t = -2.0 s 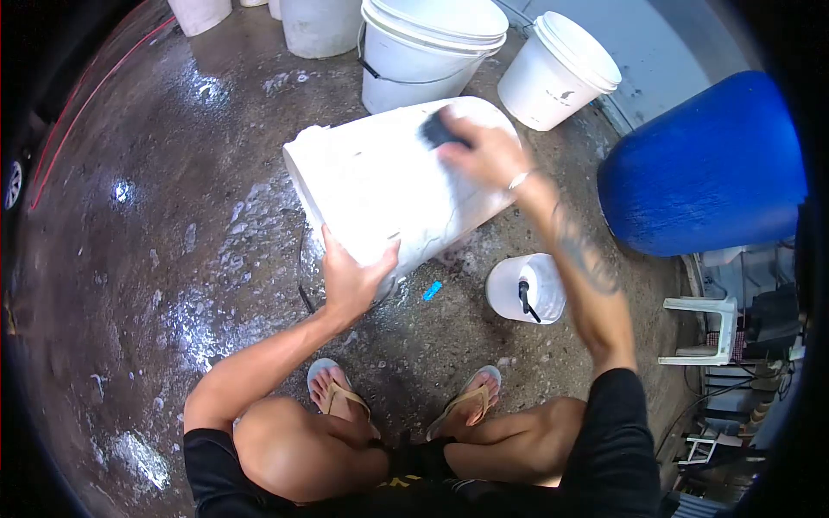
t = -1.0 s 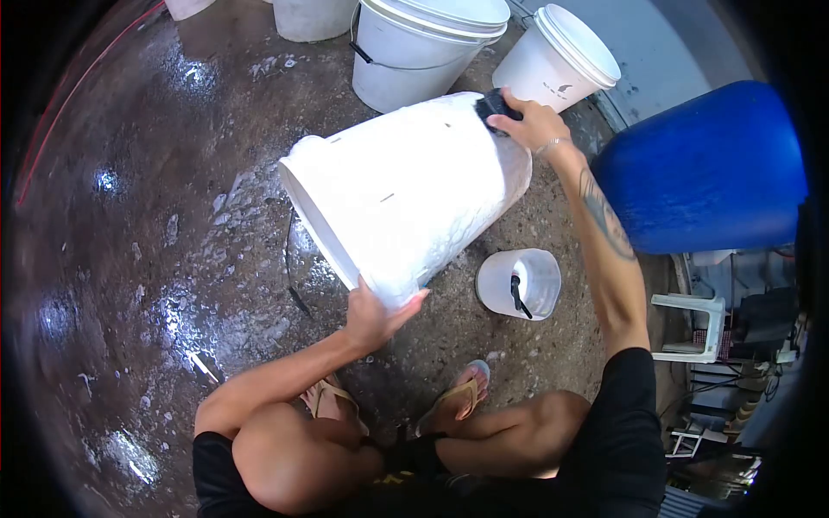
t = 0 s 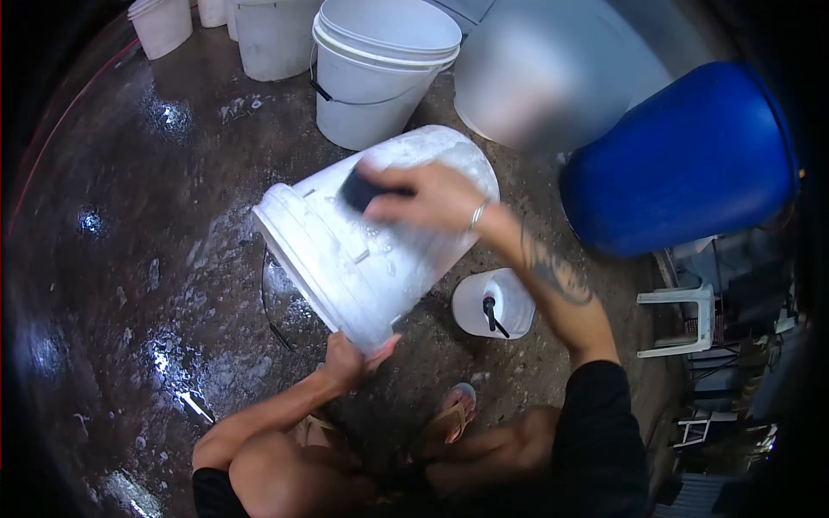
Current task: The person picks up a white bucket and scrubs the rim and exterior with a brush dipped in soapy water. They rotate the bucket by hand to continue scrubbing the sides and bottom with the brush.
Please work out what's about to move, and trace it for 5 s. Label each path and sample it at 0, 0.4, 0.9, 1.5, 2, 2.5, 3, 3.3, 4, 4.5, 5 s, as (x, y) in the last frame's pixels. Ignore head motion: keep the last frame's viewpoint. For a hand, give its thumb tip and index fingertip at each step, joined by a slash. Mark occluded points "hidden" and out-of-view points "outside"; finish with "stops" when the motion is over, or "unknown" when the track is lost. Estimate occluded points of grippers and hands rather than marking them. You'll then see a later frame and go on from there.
large white bucket with wire handle: (378, 233) (377, 242) (379, 232) (365, 202) (355, 204) (366, 188) (366, 192) (367, 193) (359, 187) (354, 189) (361, 183)
black hand scrub brush: (368, 189) (368, 179) (479, 140) (341, 194) (442, 120) (349, 194) (426, 133) (363, 163) (384, 153) (427, 141) (356, 175)
left hand: (392, 340)/(379, 314) (393, 352)/(385, 342) (367, 339)/(380, 333) (373, 290)/(327, 243) (348, 257)/(302, 209) (321, 196)/(290, 176) (307, 174)/(285, 175) (295, 163)/(289, 167) (278, 143)/(277, 156) (277, 136)/(278, 147) (270, 125)/(270, 143)
right hand: (393, 188)/(389, 149) (380, 179)/(376, 144) (457, 151)/(462, 128) (378, 190)/(375, 144) (419, 137)/(426, 107) (374, 195)/(373, 151) (427, 154)/(429, 133) (388, 176)/(383, 133) (404, 166)/(411, 132) (410, 165)/(418, 128) (387, 178)/(389, 136)

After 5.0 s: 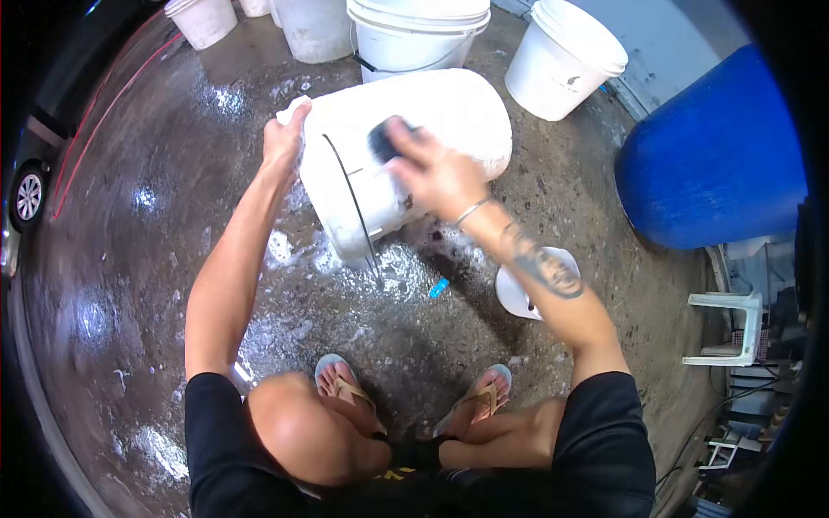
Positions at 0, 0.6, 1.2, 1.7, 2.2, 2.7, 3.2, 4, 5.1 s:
large white bucket with wire handle: (402, 153) (404, 153) (424, 163) (420, 166) (419, 186) (436, 212) (379, 187) (357, 177) (355, 167)
black hand scrub brush: (390, 142) (553, 138) hidden hidden (533, 263) (558, 209) (396, 148) (480, 103) (464, 102)
thin black detailing brush: (532, 303) (532, 303) (532, 303) (543, 308) (552, 311) (546, 266) (510, 260) stops
left hand: (309, 101)/(312, 117) (310, 92)/(271, 109) (303, 221)/(309, 211) (378, 224)/(355, 202) (370, 196)/(353, 178) (337, 152)/(326, 160) (290, 212)/(293, 210) (290, 200)/(290, 195) (272, 166)/(276, 164)
right hand: (421, 146)/(422, 106) (548, 143)/(563, 122) (519, 274)/(529, 269) (527, 279)/(528, 277) (535, 286)/(530, 264) (563, 222)/(571, 191) (439, 151)/(440, 116) (456, 116)/(467, 94) (455, 110)/(475, 91)

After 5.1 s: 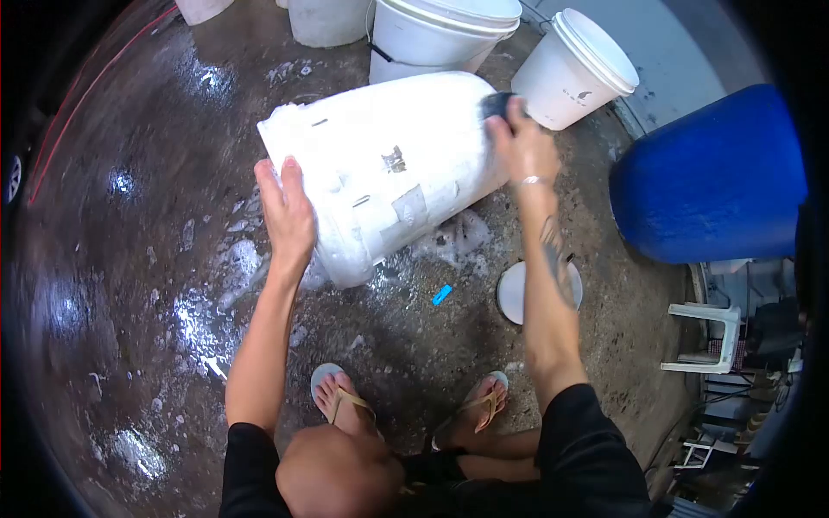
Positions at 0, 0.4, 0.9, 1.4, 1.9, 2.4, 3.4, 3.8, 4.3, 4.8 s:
large white bucket with wire handle: (383, 168) (386, 162) (388, 162) (392, 164) (388, 162) (390, 160) (388, 164) (390, 159) (389, 157) (390, 150)
black hand scrub brush: (500, 110) (492, 106) (405, 133) (459, 92) (504, 92) (343, 141) (513, 111) (521, 116) (391, 158) (404, 131)
left hand: (287, 158)/(288, 155) (284, 144)/(278, 143) (286, 148)/(271, 147) (285, 158)/(283, 154) (281, 155)/(284, 152) (284, 161)/(288, 159) (283, 141)/(282, 140) (279, 132)/(279, 134) (278, 124)/(277, 128) (279, 111)/(282, 117)
right hand: (492, 117)/(510, 100) (468, 122)/(484, 103) (446, 122)/(445, 101) (459, 107)/(462, 81) (483, 98)/(492, 80) (375, 145)/(373, 106) (489, 115)/(505, 100) (496, 124)/(518, 110) (414, 177)/(430, 134) (436, 143)/(454, 106)

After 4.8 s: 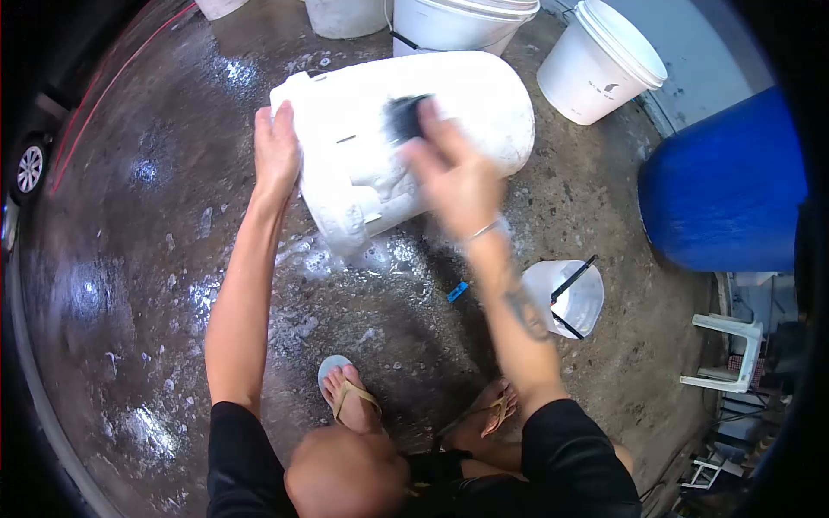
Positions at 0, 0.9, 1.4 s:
black hand scrub brush: (411, 119) (542, 127) (441, 103)
left hand: (283, 102)/(289, 107) (293, 109)/(296, 115) (297, 114)/(294, 114)
right hand: (444, 132)/(463, 93) (511, 130)/(535, 112) (449, 132)/(453, 99)

